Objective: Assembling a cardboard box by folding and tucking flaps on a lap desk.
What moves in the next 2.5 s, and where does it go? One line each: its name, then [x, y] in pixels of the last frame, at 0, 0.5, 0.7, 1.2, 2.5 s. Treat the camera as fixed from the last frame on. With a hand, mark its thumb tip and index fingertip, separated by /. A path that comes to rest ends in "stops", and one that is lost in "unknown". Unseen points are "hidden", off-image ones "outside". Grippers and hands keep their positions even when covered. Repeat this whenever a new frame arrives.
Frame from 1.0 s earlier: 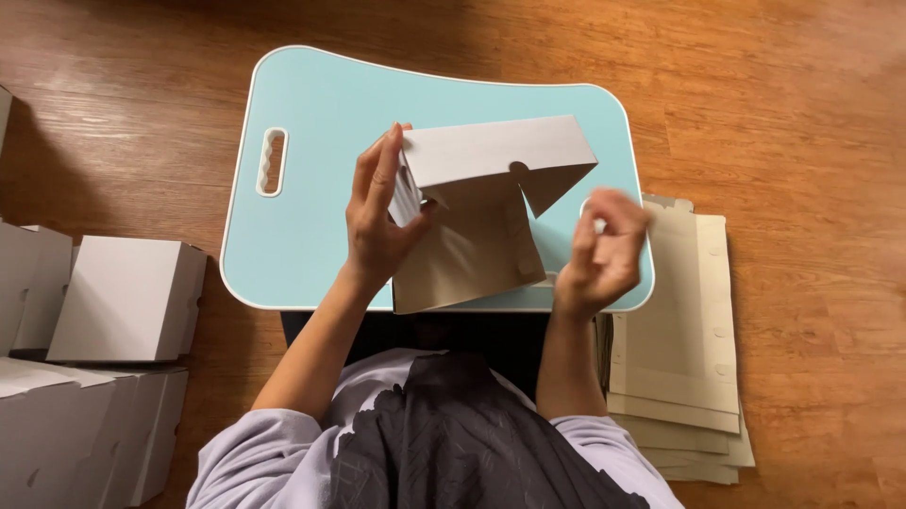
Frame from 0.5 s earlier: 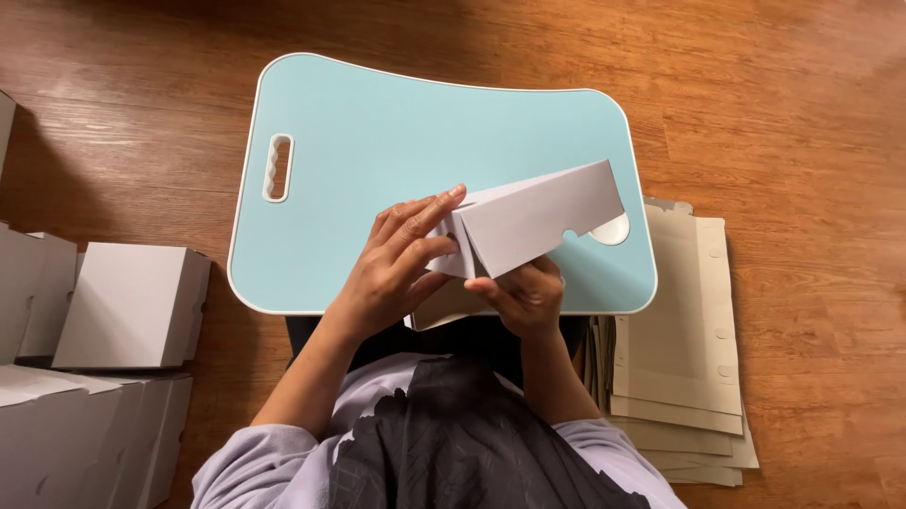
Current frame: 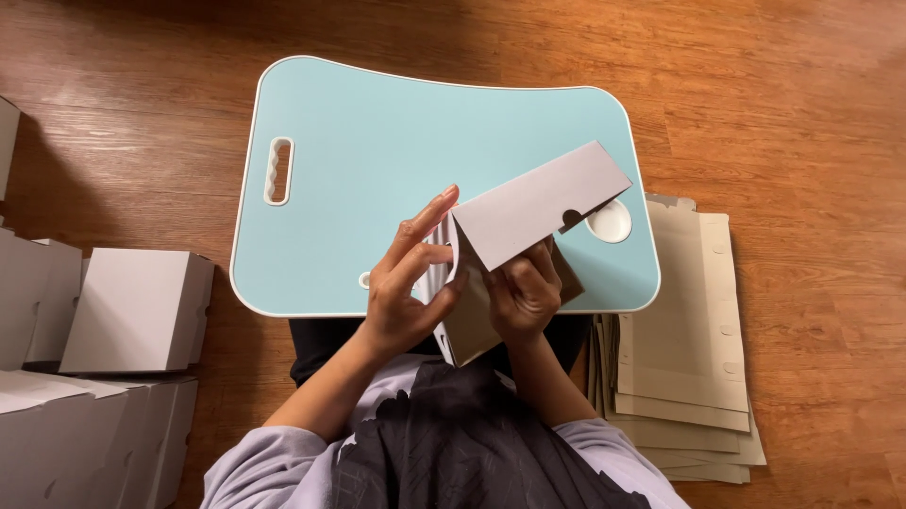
white cardboard box with brown interior: [521, 238] [511, 233] [501, 229] [505, 218] [489, 207]
left hand: [462, 261]/[456, 265] [463, 250]/[447, 261] [453, 248]/[446, 256] [445, 238]/[438, 253] [474, 259]/[427, 243]
right hand: [488, 255]/[485, 270] [475, 256]/[473, 262] [475, 265]/[480, 262] [479, 253]/[481, 246] [460, 260]/[448, 242]

